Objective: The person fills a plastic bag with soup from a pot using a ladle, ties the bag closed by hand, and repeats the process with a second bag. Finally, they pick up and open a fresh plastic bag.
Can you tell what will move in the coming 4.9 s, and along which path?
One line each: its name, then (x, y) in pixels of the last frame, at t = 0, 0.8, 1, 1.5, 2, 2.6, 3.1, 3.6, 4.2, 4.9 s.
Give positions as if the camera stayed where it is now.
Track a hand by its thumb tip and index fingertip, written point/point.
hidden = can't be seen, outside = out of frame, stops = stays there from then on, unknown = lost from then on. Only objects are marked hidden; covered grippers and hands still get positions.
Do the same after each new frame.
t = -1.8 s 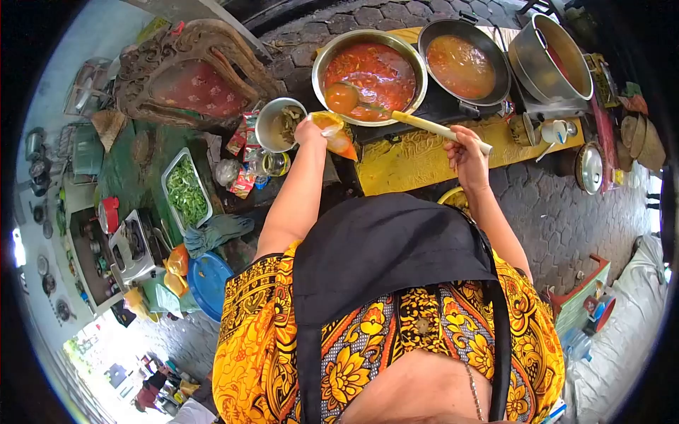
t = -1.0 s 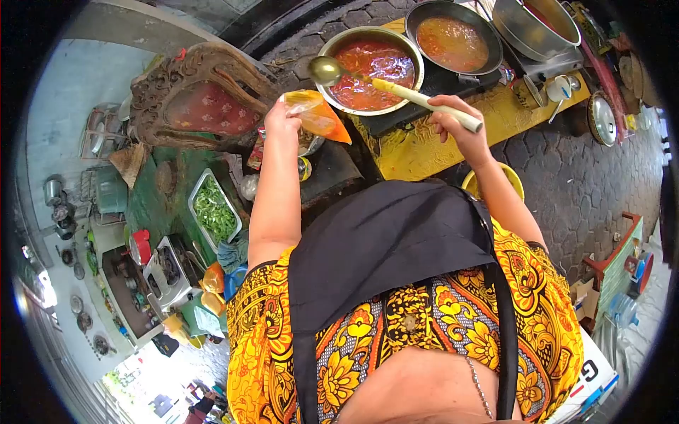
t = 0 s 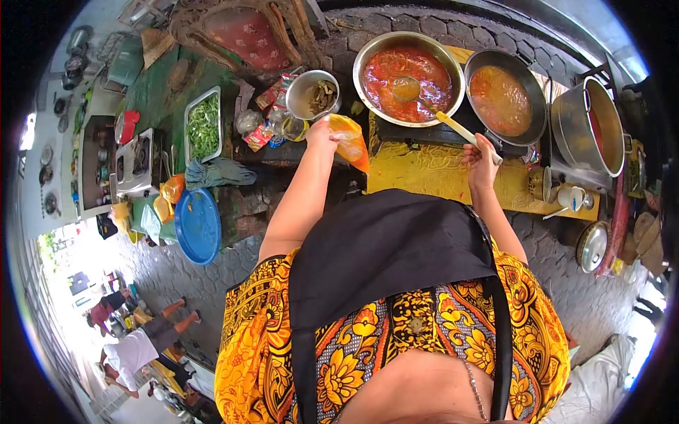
metal ladle with a long cream handle: (445, 119) (421, 128) (427, 116) (428, 113) (419, 97) stops
clear plastic bag of orange soup: (350, 144) (364, 128) (361, 126) (326, 169) (273, 260) (218, 321) (179, 310) (145, 276) (145, 249) (145, 247)
left hand: (330, 116)/(333, 114) (340, 102)/(343, 98) (337, 105)/(338, 100) (302, 158)/(304, 155) (253, 263)/(252, 259) (203, 323)/(202, 320) (173, 312)/(173, 309) (142, 280)/(142, 277) (138, 245)/(140, 243) (142, 247)/(146, 243)
right hand: (482, 140)/(477, 135) (465, 160)/(460, 150) (483, 143)/(476, 136) (445, 134)/(444, 126) (427, 141)/(427, 140) (212, 295)/(216, 293) (175, 306)/(176, 308) (141, 269)/(142, 270) (142, 241)/(144, 242) (141, 237)/(144, 237)

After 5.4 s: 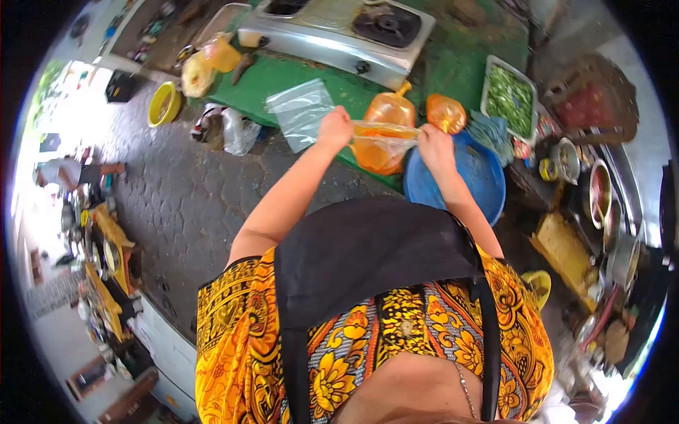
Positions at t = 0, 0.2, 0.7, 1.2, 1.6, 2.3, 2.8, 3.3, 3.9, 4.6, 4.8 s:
clear plastic bag of orange soup: (380, 148) (377, 155) (373, 153) (369, 145) (375, 145) (376, 153) (379, 146) (375, 151) (370, 142) (378, 152) (393, 163)
left hand: (353, 122)/(349, 123) (359, 127)/(358, 131) (357, 125)/(357, 124) (351, 110)/(349, 109) (355, 106)/(359, 106) (357, 139)/(359, 136) (368, 125)/(368, 126) (397, 128)/(395, 122) (395, 157)/(390, 126) (397, 150)/(400, 140) (401, 144)/(402, 139)
right hand: (422, 131)/(424, 133) (415, 130)/(416, 126) (422, 132)/(416, 123) (416, 128)/(415, 121) (425, 135)/(426, 132) (424, 149)/(423, 147) (416, 133)/(413, 130) (408, 113)/(402, 111) (412, 111)/(402, 116) (390, 153)/(387, 141) (398, 142)/(400, 135)

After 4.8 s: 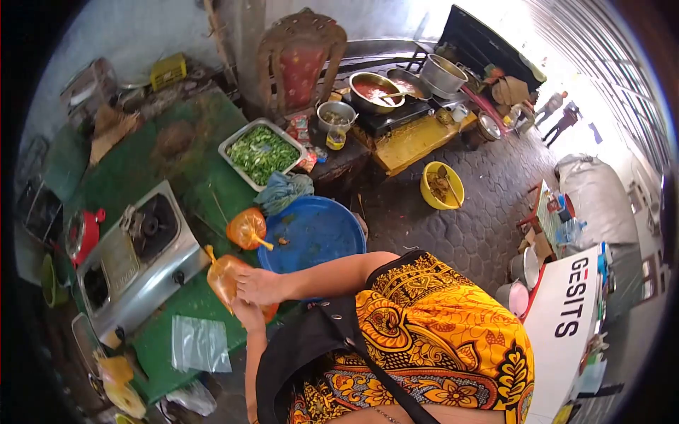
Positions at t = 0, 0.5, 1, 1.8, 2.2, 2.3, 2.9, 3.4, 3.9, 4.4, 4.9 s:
clear plastic bag of orange soup: (265, 307) (269, 307) (266, 316) (245, 315) (251, 312) (250, 309) (252, 303) (253, 311) (263, 321) (263, 326) (261, 318)
left hand: (252, 292)/(248, 288) (263, 292)/(258, 295) (260, 290)/(256, 295) (242, 304)/(264, 305) (254, 308)/(262, 305) (253, 309)/(259, 305) (252, 311)/(256, 309) (244, 321)/(249, 322) (256, 310)/(238, 303) (247, 297)/(240, 289) (251, 297)/(247, 295)
right hand: (248, 297)/(244, 292) (263, 306)/(264, 304) (256, 302)/(259, 300) (254, 312)/(259, 318) (267, 326)/(271, 324) (268, 324)/(267, 321) (273, 320)/(268, 322) (249, 324)/(254, 325) (246, 324)/(247, 324) (263, 328)/(246, 326) (257, 307)/(257, 305)

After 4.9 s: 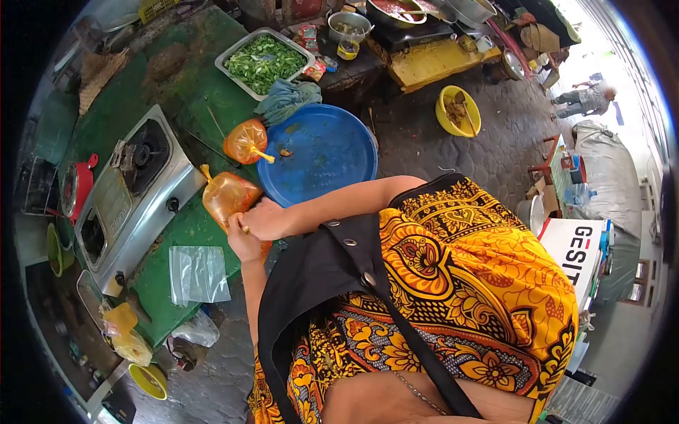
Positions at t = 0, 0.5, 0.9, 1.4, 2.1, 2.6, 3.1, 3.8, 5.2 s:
clear plastic bag of orange soup: (258, 242) (247, 239) (246, 239) (235, 238) (240, 244) (242, 247) (242, 243) stops
left hand: (248, 218)/(243, 216) (232, 251)/(247, 247) (244, 243)/(253, 239) (245, 250)/(239, 246) (246, 253)/(243, 250) (247, 254)/(244, 248) (242, 248)/(238, 244) (242, 244)/(241, 245) (238, 248)/(231, 241)
right hand: (254, 229)/(254, 226) (242, 241)/(247, 246) (269, 251)/(268, 251) (251, 236)/(247, 231) (243, 234)/(245, 233) (239, 240)/(239, 238) (239, 237)/(235, 234) (245, 244)/(238, 235) (246, 240)/(241, 235)

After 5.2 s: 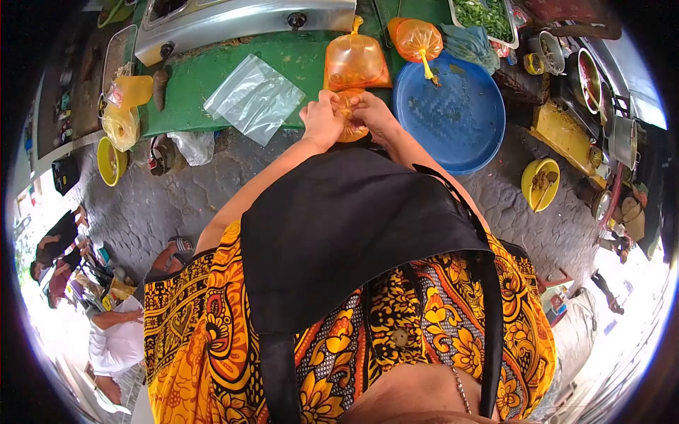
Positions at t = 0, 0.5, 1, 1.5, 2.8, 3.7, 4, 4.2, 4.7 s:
left hand: (337, 114)/(335, 102) (342, 112)/(341, 100) (341, 108)/(342, 96) (346, 106)/(342, 95) (349, 99)/(351, 87) (349, 96)/(352, 85) (347, 96)/(349, 85) (354, 97)/(355, 85) (355, 101)/(363, 92)
right hand: (352, 115)/(351, 106) (355, 111)/(357, 100) (353, 112)/(355, 100) (358, 107)/(362, 103) (352, 105)/(350, 103) (354, 101)/(355, 95) (353, 105)/(353, 99) (352, 91)/(346, 95) (644, 129)/(651, 141)

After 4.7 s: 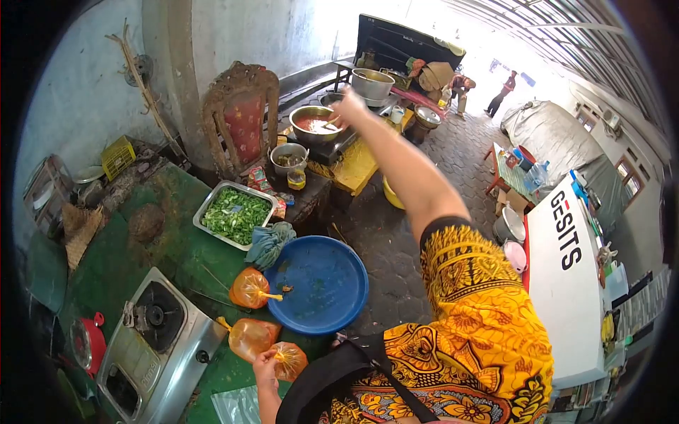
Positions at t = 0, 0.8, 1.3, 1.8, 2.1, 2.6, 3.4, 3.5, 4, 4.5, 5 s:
right hand: (330, 114)/(341, 101) (283, 357)/(275, 352) (287, 355)/(284, 353) (280, 360)/(276, 358) (278, 358)/(277, 356) (278, 361)/(276, 358) (278, 356)/(272, 352) (279, 355)/(273, 350) (281, 357)/(280, 352) stops

